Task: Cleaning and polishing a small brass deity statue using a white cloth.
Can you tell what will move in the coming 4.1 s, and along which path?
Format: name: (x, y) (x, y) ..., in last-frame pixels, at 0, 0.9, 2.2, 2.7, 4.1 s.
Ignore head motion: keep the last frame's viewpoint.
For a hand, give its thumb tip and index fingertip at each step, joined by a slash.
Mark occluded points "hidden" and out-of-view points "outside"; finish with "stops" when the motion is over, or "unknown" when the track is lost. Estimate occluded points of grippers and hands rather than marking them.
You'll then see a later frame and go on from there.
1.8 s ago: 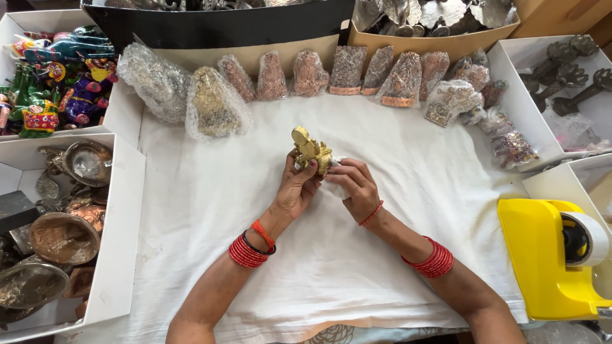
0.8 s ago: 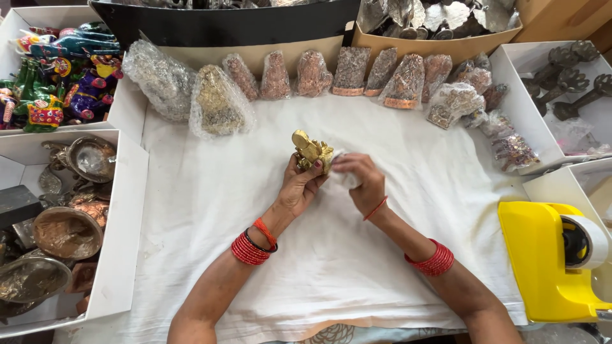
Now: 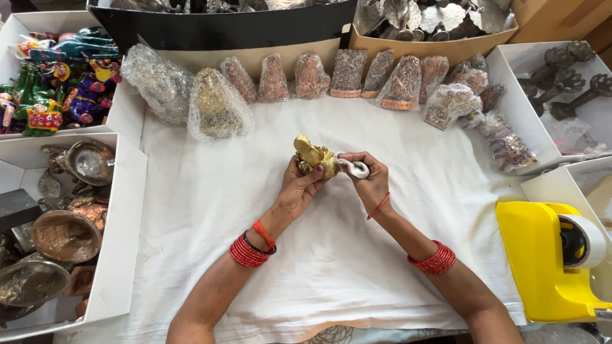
small white polishing cloth: (354, 168) (324, 170) (332, 174) (324, 168) (324, 169)
left hand: (321, 169)/(314, 151) (316, 167)/(308, 146) (299, 155)/(320, 153) stops
right hand: (343, 167)/(341, 159) (327, 190)/(317, 182) (345, 178)/(329, 169) (341, 184)/(320, 180) (346, 185)/(326, 176)

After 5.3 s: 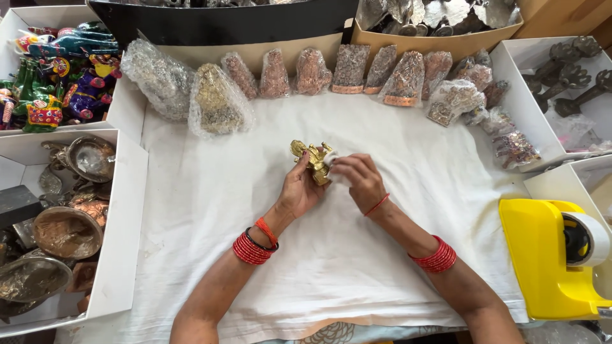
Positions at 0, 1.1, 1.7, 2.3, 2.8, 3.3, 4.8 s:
small brass deity statue: (313, 160) (314, 157) (317, 156) (311, 159) (310, 157) (311, 160) (325, 160)
small white polishing cloth: (335, 170) (335, 173) (317, 181) (325, 161) (348, 161) stops
left hand: (303, 152)/(323, 149) (305, 152)/(323, 143) (309, 154)/(324, 144) (302, 154)/(317, 145) (298, 153)/(312, 141) (306, 158)/(313, 143) (341, 185)/(334, 161)
right hand: (344, 174)/(331, 169) (346, 177)/(331, 170) (328, 193)/(318, 187) (349, 177)/(330, 169) (361, 170)/(346, 153) (354, 163)/(346, 152) (346, 161)/(348, 152)

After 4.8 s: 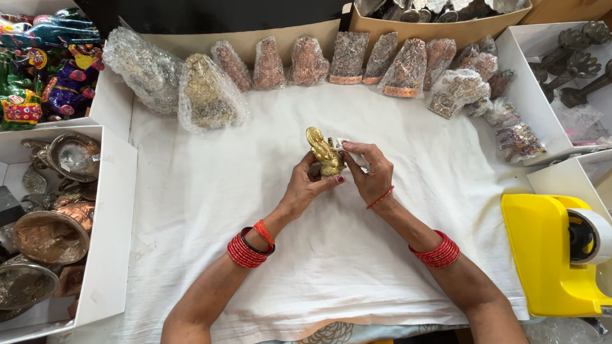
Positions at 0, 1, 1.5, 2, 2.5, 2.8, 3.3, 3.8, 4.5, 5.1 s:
small brass deity statue: (324, 153) (307, 148) (307, 149) (310, 151) (312, 150) (317, 154) (310, 151) (308, 150) (313, 152) (320, 158)
small white polishing cloth: (346, 153) (313, 165) (319, 159) (329, 157) (342, 161) (346, 158) (335, 165) (331, 166) (339, 164) (347, 159)
left hand: (340, 179)/(333, 153) (295, 144)/(319, 143) (302, 147)/(318, 144) (307, 150)/(319, 140) (308, 151)/(319, 140) (321, 159)/(330, 146) (307, 151)/(320, 144) (304, 150)/(317, 142) (313, 154)/(325, 148) (322, 161)/(333, 157)
right hand: (346, 154)/(348, 144) (322, 184)/(311, 178) (328, 170)/(319, 167) (341, 163)/(329, 151) (339, 161)/(335, 154) (344, 151)/(340, 146) (335, 160)/(333, 153) (333, 162)/(331, 155) (338, 159)/(335, 152) (343, 154)/(341, 147)

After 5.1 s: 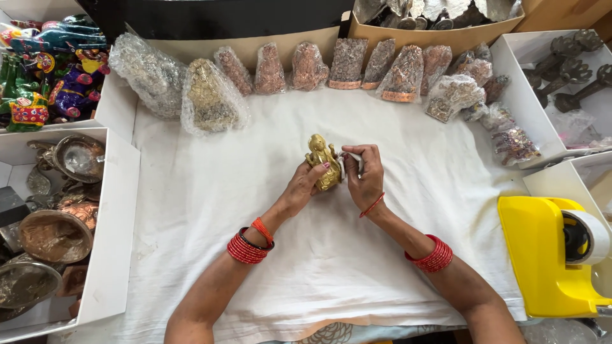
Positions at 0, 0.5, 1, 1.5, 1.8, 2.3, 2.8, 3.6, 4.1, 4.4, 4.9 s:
small brass deity statue: (323, 161) (322, 160) (319, 158) (312, 153) (319, 159) (325, 161) (314, 154) (327, 164) (310, 154) (324, 161) (313, 155)
small white polishing cloth: (350, 162) (349, 165) (346, 165) (336, 168) (344, 158) (347, 162) (335, 171) (352, 161) (332, 169) (345, 164) (342, 167)
left hand: (325, 164)/(336, 160) (324, 162)/(333, 156) (318, 158)/(328, 154) (305, 150)/(318, 148) (316, 156)/(329, 153) (322, 159)/(335, 156) (307, 151)/(318, 151) (335, 170)/(334, 151) (300, 146)/(317, 145) (327, 162)/(331, 152) (307, 149)/(321, 150)
right hand: (346, 158)/(344, 151) (345, 158)/(342, 152) (344, 160)/(342, 152) (336, 167)/(333, 159) (343, 162)/(340, 152) (348, 161)/(344, 150) (334, 171)/(331, 162) (348, 158)/(350, 153) (337, 170)/(335, 160) (347, 161)/(345, 152) (336, 171)/(334, 162)

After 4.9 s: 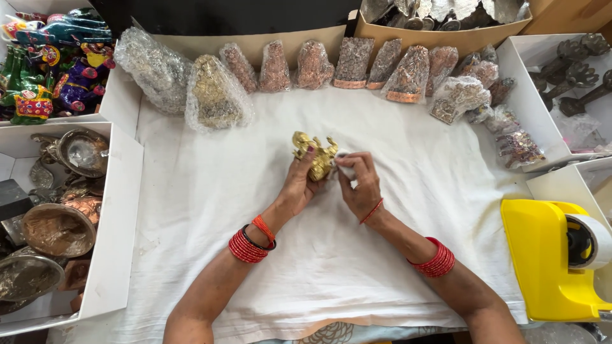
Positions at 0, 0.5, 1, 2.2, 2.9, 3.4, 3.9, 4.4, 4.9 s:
left hand: (310, 149)/(323, 150) (310, 149)/(322, 146) (325, 157)/(332, 152) (326, 158)/(331, 153) (308, 147)/(320, 148) (307, 147)/(322, 148) (311, 147)/(325, 149) (318, 153)/(329, 154) (320, 154)/(330, 153)
right hand: (338, 172)/(337, 162) (337, 173)/(335, 163) (347, 161)/(346, 152) (346, 164)/(344, 157) (333, 173)/(330, 163) (338, 175)/(330, 165) (341, 172)/(335, 165) (348, 171)/(341, 162) (351, 169)/(344, 160)

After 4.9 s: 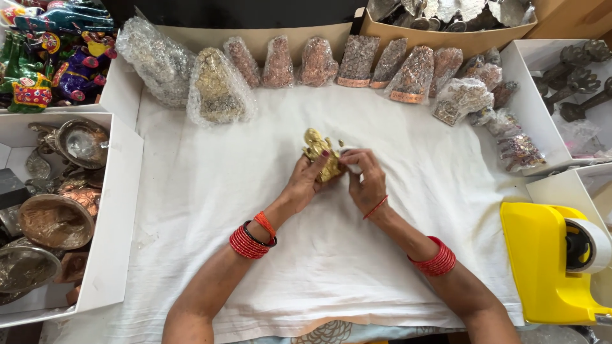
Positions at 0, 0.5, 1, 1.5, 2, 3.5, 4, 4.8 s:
small brass deity statue: (323, 154) (322, 153) (322, 145) stops
left hand: (323, 152)/(333, 151) (320, 150)/(332, 146) (325, 155)/(328, 143) (323, 155)/(320, 141) (317, 152)/(313, 138) stops
right hand: (354, 168)/(347, 158) (361, 158)/(362, 151) (343, 165)/(343, 155) (339, 165)/(340, 157) (342, 166)/(342, 158) (346, 166)/(346, 157) stops

